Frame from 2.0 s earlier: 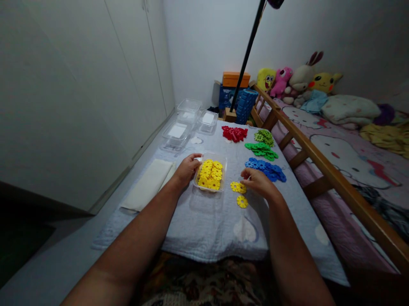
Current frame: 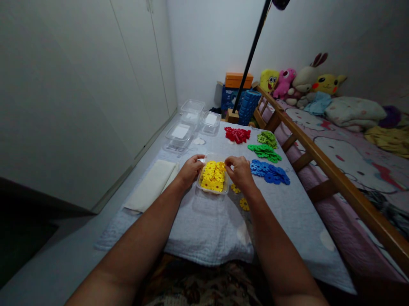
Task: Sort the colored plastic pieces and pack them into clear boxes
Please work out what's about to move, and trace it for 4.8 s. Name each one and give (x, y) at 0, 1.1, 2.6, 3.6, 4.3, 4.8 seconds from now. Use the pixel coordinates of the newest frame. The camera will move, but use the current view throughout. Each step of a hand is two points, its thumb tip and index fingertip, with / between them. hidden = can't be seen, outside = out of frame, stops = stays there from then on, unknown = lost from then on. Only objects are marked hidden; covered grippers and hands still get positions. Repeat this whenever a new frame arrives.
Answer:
yellow flower-shaped piece: (235, 189) (235, 187) (220, 174) hidden hidden hidden
right hand: (227, 167)/(224, 166) (236, 189)/(236, 186) (223, 177)/(220, 176) (245, 205)/(242, 198) (243, 199)/(242, 198) (240, 193)/(239, 191)

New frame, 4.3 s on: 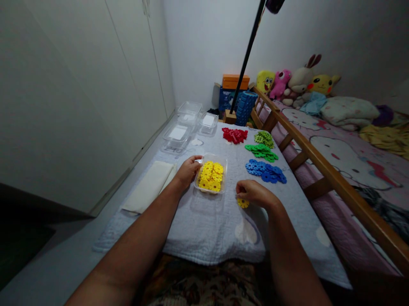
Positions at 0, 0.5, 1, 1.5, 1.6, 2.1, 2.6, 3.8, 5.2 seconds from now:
yellow flower-shaped piece: (243, 202) (242, 198) (238, 187) (228, 171) (227, 171) (225, 171) (219, 172) hidden hidden
left hand: (203, 167)/(204, 159) (203, 167)/(204, 159) (203, 167)/(204, 159) (203, 167)/(204, 159) (203, 167)/(204, 159) (203, 167)/(204, 159) (203, 167)/(204, 159) (190, 165)/(188, 157) (184, 158)/(183, 152)
right hand: (240, 198)/(240, 197) (237, 192)/(237, 190) (240, 185)/(239, 182) (230, 169)/(230, 168) (229, 169)/(229, 169) (227, 170)/(227, 169) (224, 172)/(221, 171) (232, 170)/(230, 171) (231, 170)/(229, 171)

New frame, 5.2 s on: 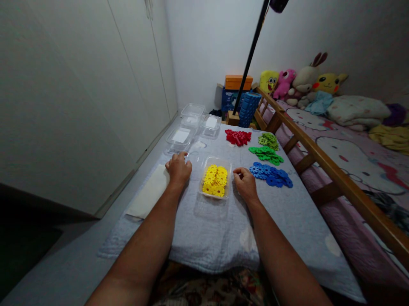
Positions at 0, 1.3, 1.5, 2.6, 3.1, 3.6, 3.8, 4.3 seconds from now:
clear plastic box for yellow pieces: (215, 179) (218, 177) (218, 177) (216, 180) (222, 175) stops
clear plastic lid: (187, 159) (217, 170) (218, 172) (217, 177) (223, 172) stops
left hand: (187, 162)/(187, 155) (227, 186)/(228, 185) (233, 192)/(231, 191) (205, 182)/(201, 177) (215, 178)/(209, 175) stops
right hand: (236, 174)/(233, 174) (234, 170)/(235, 168) (232, 171)/(235, 167) (226, 182)/(232, 169) (234, 176)/(238, 167) (234, 177)/(236, 170) stops

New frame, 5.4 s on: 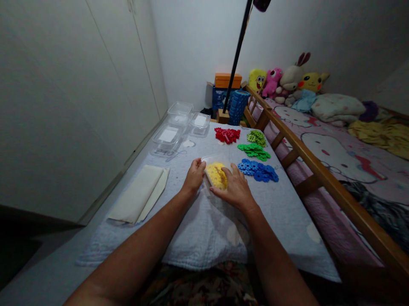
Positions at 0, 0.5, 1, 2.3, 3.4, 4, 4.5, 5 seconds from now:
clear plastic box for yellow pieces: (217, 175) (229, 182) (260, 190) (293, 194) (307, 196) stops
clear plastic lid: (217, 173) (229, 179) (262, 188) (295, 192) (310, 195) stops
pile of blue plastic pieces: (258, 171) (258, 171) (258, 171) (258, 171) (258, 171) (252, 168) (246, 169) (229, 171)
left hand: (205, 161)/(205, 161) (211, 167)/(212, 166) (213, 171)/(211, 167) (209, 172)/(208, 167) stops
right hand: (213, 188)/(222, 169) (224, 194)/(230, 173) (256, 200)/(261, 181) (286, 193)/(287, 188) (288, 187)/(286, 183) (254, 164)/(262, 162) (246, 169)/(251, 165) (228, 172)/(231, 164)

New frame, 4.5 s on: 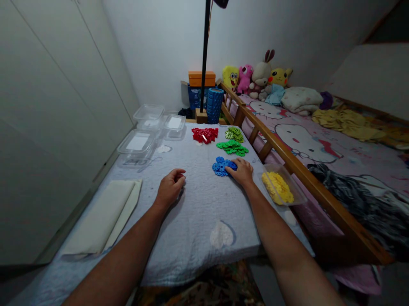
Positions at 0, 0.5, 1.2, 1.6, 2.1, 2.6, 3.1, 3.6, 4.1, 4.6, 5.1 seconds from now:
pile of blue plastic pieces: (226, 167) (209, 171) (201, 174) (199, 175) (198, 175) (198, 176) (198, 176) (203, 175) (207, 175) (198, 179) (198, 179)
empty clear plastic box: (137, 146) (137, 146) (137, 146) (137, 146) (137, 146) (139, 144) (164, 158) (165, 162) (165, 162) (167, 160) (170, 162)
clear lid with white label: (137, 142) (137, 142) (137, 142) (137, 142) (137, 142) (139, 140) (164, 153) (165, 157) (165, 157) (167, 156) (169, 158)
left hand: (186, 177)/(186, 173) (186, 177)/(187, 173) (191, 183)/(190, 173) (190, 184)/(191, 175) (165, 165)/(165, 156) (141, 153)/(145, 151) (171, 169)/(171, 166) (208, 188)/(199, 164) (213, 186)/(205, 165) (175, 164)/(171, 154) (157, 168)/(152, 160)
right hand: (226, 167)/(230, 162) (208, 173)/(211, 164) (202, 163)/(202, 159) (204, 164)/(203, 162) (202, 171)/(203, 163) (203, 171)/(203, 163) (203, 169)/(202, 163) (205, 166)/(201, 162) (206, 166)/(201, 163) (206, 161)/(202, 159) (182, 149)/(184, 146)

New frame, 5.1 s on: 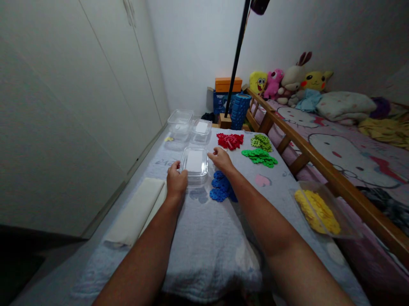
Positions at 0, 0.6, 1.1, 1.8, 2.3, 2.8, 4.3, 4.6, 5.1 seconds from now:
empty clear plastic box: (194, 165) (200, 170) (200, 170) (201, 170) (200, 170) (200, 171) (201, 171) (201, 171) (204, 174)
clear lid with white label: (194, 161) (200, 166) (200, 166) (200, 164) (199, 163) (199, 161) (182, 163) stops
left hand: (185, 171)/(180, 162) (186, 171)/(187, 163) (185, 171)/(187, 164) (184, 170)/(187, 164) (184, 169)/(187, 165) (183, 169)/(186, 163) (170, 166)/(171, 162) (173, 166)/(173, 163) (190, 172)/(190, 164)

